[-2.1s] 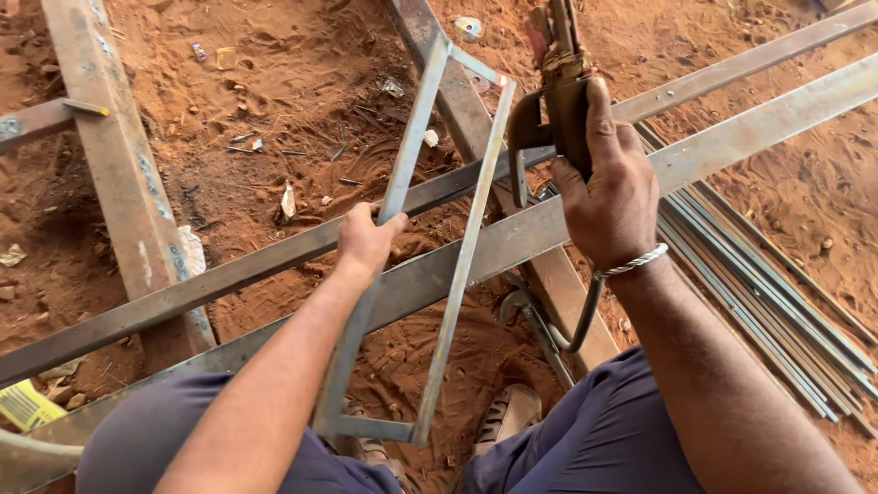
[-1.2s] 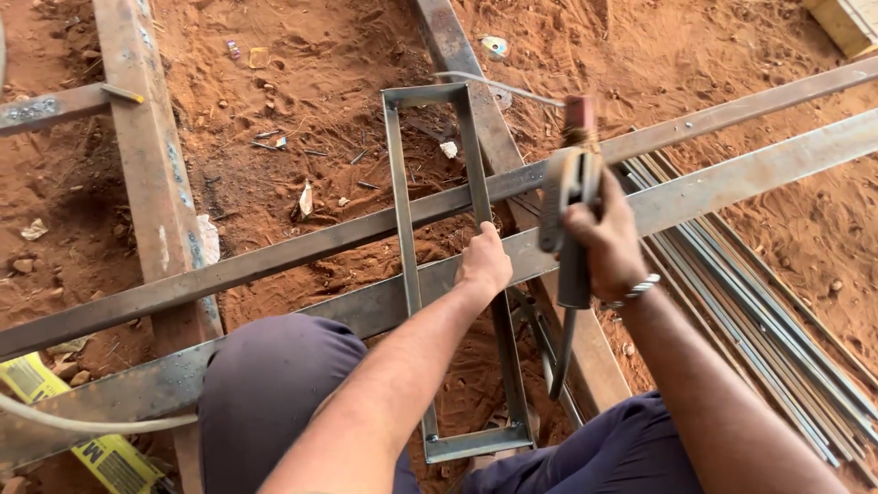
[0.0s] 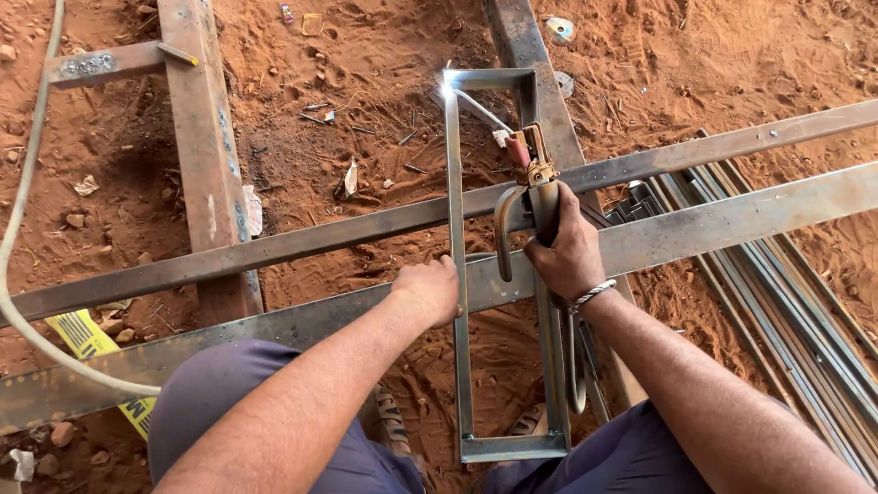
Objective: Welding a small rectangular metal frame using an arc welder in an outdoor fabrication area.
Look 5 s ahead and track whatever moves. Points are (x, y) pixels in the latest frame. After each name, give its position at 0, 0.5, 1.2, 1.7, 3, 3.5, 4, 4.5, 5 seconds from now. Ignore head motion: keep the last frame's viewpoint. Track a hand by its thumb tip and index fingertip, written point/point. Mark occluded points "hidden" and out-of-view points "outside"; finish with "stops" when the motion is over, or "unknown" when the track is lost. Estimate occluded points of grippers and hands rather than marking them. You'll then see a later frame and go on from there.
welding electrode holder: (538, 192) (533, 190) (525, 188) (520, 186) (542, 207) stops
left hand: (447, 306)/(442, 256) (459, 315)/(440, 256) (457, 316)/(440, 255) (455, 315)/(440, 256) (467, 317)/(443, 262) (468, 320)/(443, 277) (469, 317)/(443, 267) (469, 320)/(444, 276) (455, 291)/(458, 272)
right hand: (530, 237)/(556, 178) (526, 232)/(556, 174) (521, 237)/(548, 171) (522, 239)/(544, 171) (569, 255)/(570, 188) (569, 250)/(568, 185) stops

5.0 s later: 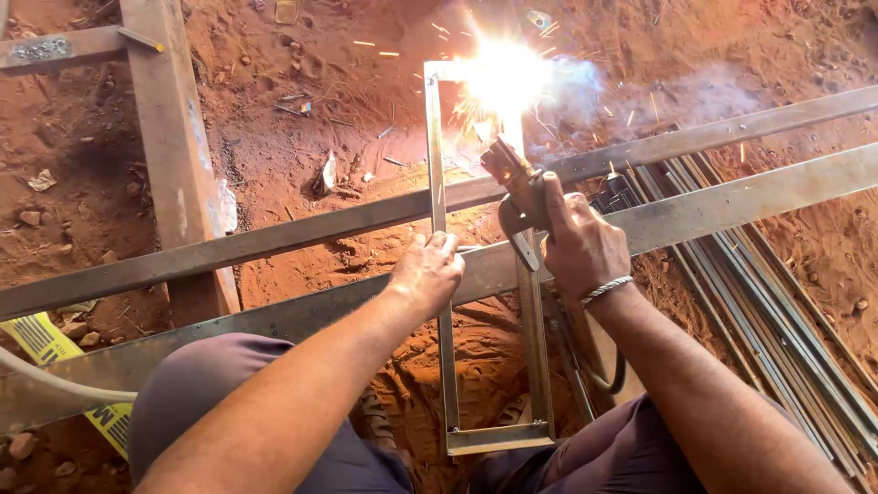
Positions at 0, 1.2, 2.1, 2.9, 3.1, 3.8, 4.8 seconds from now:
rectangular metal frame: (487, 254) (475, 247) (392, 189) (514, 156) (498, 218) (482, 263) (487, 271)
welding electrode holder: (524, 192) (750, 170) outside outside outside (650, 193) (570, 189)
left hand: (441, 282)/(444, 264) (416, 255)/(430, 242) (481, 179)/(413, 163) (525, 60)/(485, 116) (486, 138)/(470, 187) (436, 247)/(422, 244) (441, 284)/(444, 240)
right hand: (557, 236)/(551, 171) (722, 228)/(799, 157) outside (855, 176)/outside (835, 178)/outside (636, 203)/(637, 186) (556, 207)/(562, 183)

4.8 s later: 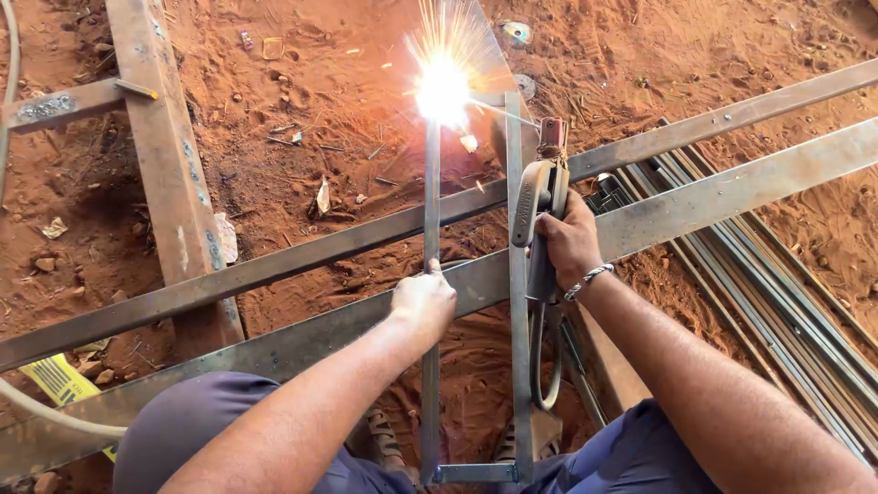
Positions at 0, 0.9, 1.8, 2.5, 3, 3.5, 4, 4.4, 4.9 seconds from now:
welding electrode holder: (546, 199) (546, 199) (543, 197) (543, 197) (484, 194) (487, 193) (486, 194) (479, 199) (478, 202)
left hand: (432, 303)/(431, 259) (437, 302)/(432, 258) (436, 309)/(437, 269) (440, 309)/(439, 276) (437, 303)/(435, 260) stops
right hand: (534, 218)/(538, 194) (532, 214)/(539, 193) (531, 217)/(538, 196) (532, 218)/(537, 194) (498, 247)/(517, 172) (495, 245)/(515, 171) (486, 241)/(511, 174) (481, 249)/(501, 178) (473, 244)/(494, 178)

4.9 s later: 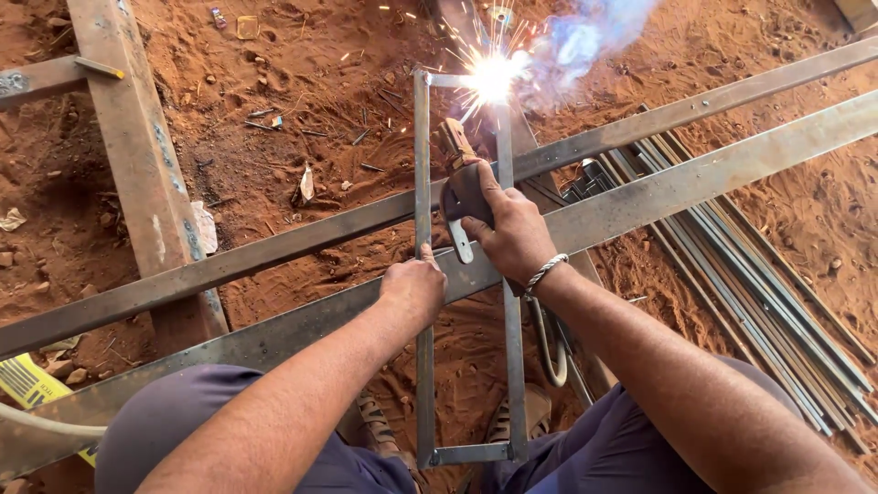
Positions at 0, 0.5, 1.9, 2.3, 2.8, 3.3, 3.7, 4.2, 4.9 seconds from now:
rectangular metal frame: (468, 266) (469, 267) (466, 269) (472, 253) (505, 261) (515, 265) (495, 266) (466, 275) (468, 279)
welding electrode holder: (468, 181) (465, 184) (566, 147) (642, 138) (715, 150) (574, 174) (531, 181) (519, 184) (515, 185)
left hand: (423, 296)/(423, 245) (429, 292)/(424, 265) (454, 207)/(441, 210) (499, 208)/(475, 184) (556, 229)/(532, 187) (495, 320)/(458, 306) (453, 299)/(440, 303) (420, 301)/(405, 306) (415, 305)/(403, 310)
right hand: (463, 224)/(484, 156) (461, 224)/(481, 159) (551, 196)/(608, 118) (617, 170)/(684, 97) (721, 179)/(715, 138) (590, 195)/(595, 177) (539, 202)/(548, 178) (526, 203)/(539, 179) (519, 204)/(533, 177)

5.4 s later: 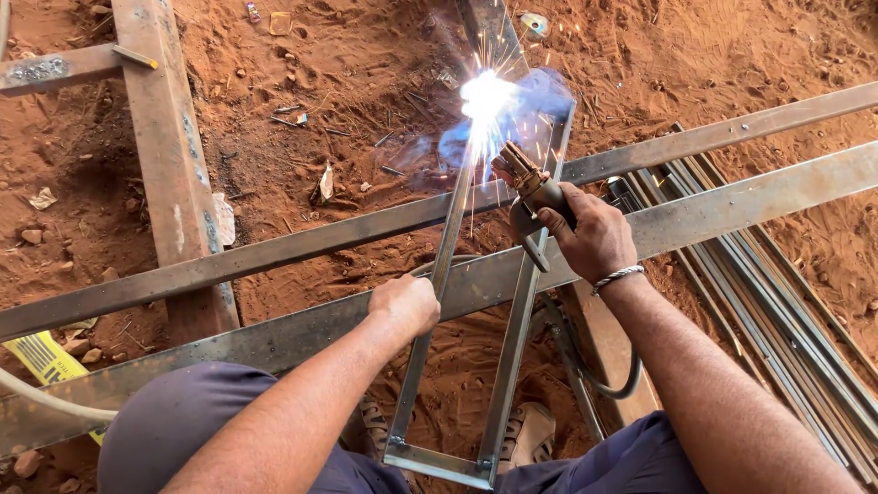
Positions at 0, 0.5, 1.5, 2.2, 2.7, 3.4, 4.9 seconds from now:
rectangular metal frame: (483, 285) (484, 285) (471, 268) (471, 268) (482, 270) stops
welding electrode holder: (539, 193) (541, 194) (548, 163) (546, 176) (562, 206) (567, 202) (566, 194)
left hand: (423, 308)/(420, 312) (423, 309)/(417, 310) outside/(634, 484) (572, 454)/(565, 424) (467, 322)/(433, 305) (470, 331)/(441, 311) (472, 331)/(444, 308)
right hand: (541, 211)/(556, 185) (542, 207)/(549, 193) (551, 188)/(571, 160) (550, 200)/(566, 173) (565, 232)/(590, 198) (568, 224)/(597, 193) (568, 217)/(593, 195)

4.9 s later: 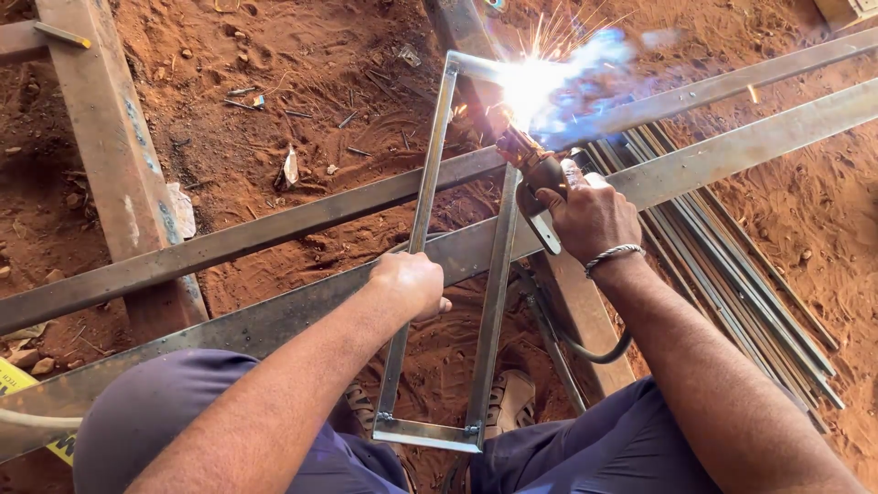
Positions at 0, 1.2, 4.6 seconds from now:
rectangular metal frame: (462, 250) (463, 248) outside
welding electrode holder: (536, 170) (843, 123) outside
left hand: (450, 311)/(420, 291) (417, 241)/(410, 239) outside
right hand: (540, 193)/(562, 171) (813, 142)/(830, 116) outside

